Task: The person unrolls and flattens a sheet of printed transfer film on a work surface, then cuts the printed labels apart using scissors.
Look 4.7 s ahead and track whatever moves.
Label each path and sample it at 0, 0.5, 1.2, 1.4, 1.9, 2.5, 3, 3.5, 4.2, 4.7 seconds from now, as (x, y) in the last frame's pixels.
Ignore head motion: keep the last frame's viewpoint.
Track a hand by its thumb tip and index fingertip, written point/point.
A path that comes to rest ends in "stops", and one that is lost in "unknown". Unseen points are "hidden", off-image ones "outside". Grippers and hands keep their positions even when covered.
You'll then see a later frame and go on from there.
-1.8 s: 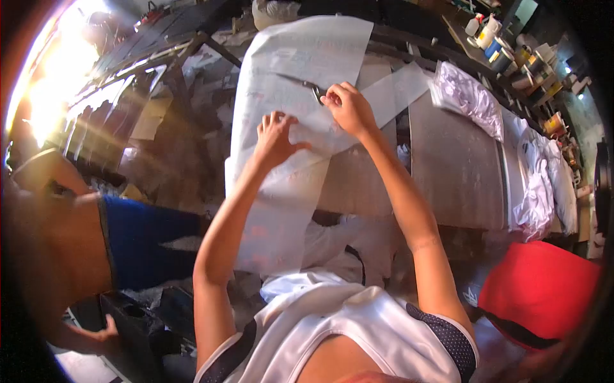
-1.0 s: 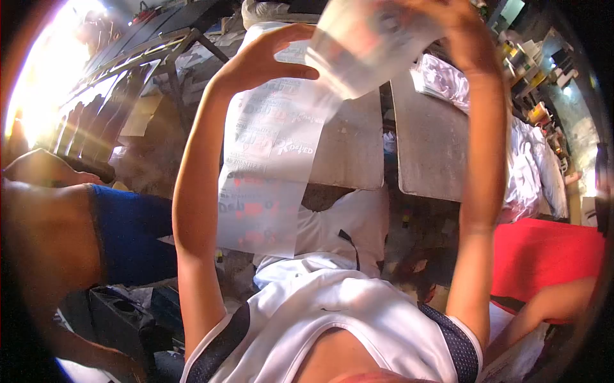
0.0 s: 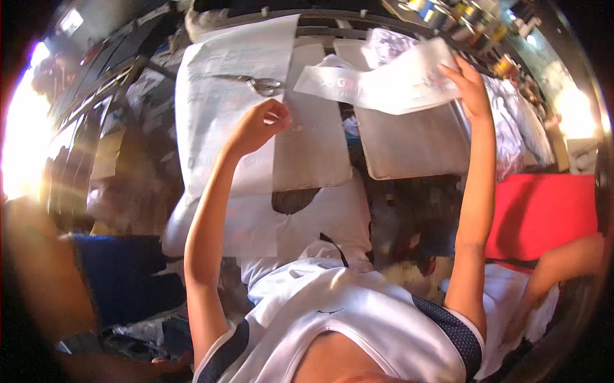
narrow printed transfer film strip: (382, 86) (414, 81) (328, 135) (327, 136) (328, 129) (320, 134) (325, 130) (325, 126) (309, 133) (307, 144)
left hand: (290, 122)/(286, 113) (324, 116)/(321, 94) (242, 136)/(245, 123) (238, 134)/(242, 114) (229, 133)/(229, 107) (232, 132)/(230, 124) (225, 138)/(224, 113) (213, 140)/(210, 119) (224, 131)/(218, 116) (267, 125)/(268, 101)
right hand: (442, 67)/(438, 60) (528, 48)/(521, 31) (413, 111)/(413, 110) (416, 112)/(414, 110) (420, 116)/(419, 108) (421, 117)/(418, 110) (423, 124)/(424, 107) (433, 115)/(433, 97) (396, 114)/(399, 103) (393, 115)/(396, 104)

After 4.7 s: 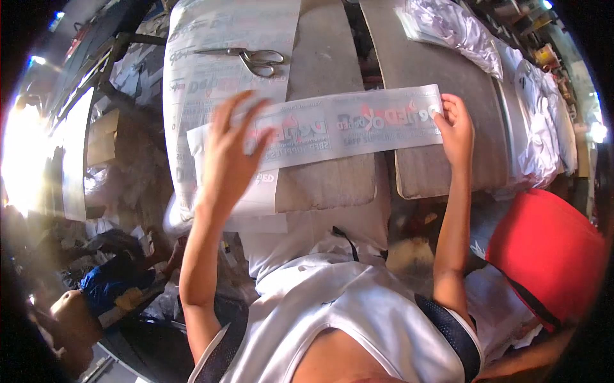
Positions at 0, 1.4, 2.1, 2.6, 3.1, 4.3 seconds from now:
metal scissors: (236, 52) (236, 52) (392, 211) (363, 210) (362, 216) (364, 222)
narrow printed transfer film strip: (321, 126) (308, 134) (327, 133) (332, 138) (328, 144) (326, 143)
left hand: (263, 134)/(263, 102) (307, 154)/(310, 128) (315, 158)/(314, 131) (318, 155)/(320, 130) (314, 155)/(318, 132) (319, 156)/(328, 134)
right hand: (435, 112)/(441, 96) (257, 64)/(260, 53) (438, 251)/(401, 244) (416, 229)/(371, 244) (412, 242)/(365, 250) (421, 241)/(372, 249)

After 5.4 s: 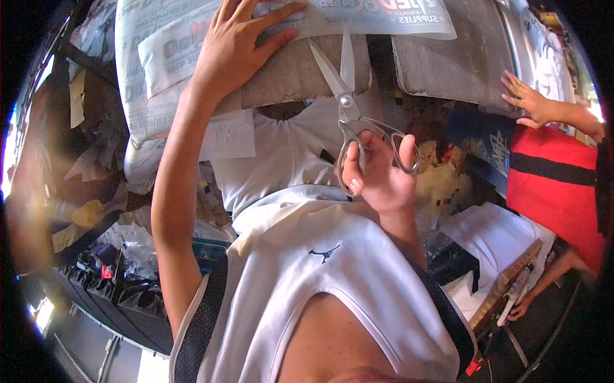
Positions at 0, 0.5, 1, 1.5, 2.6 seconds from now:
metal scissors: (346, 101) (347, 102) (361, 98) (345, 98) (338, 91)
narrow printed transfer film strip: (312, 16) (309, 20) (310, 20) (310, 23) (295, 20)
right hand: (419, 133)/(360, 145) (418, 145)/(358, 139) (430, 140)/(365, 139) (416, 134)/(359, 134) (349, 132)/(350, 135)

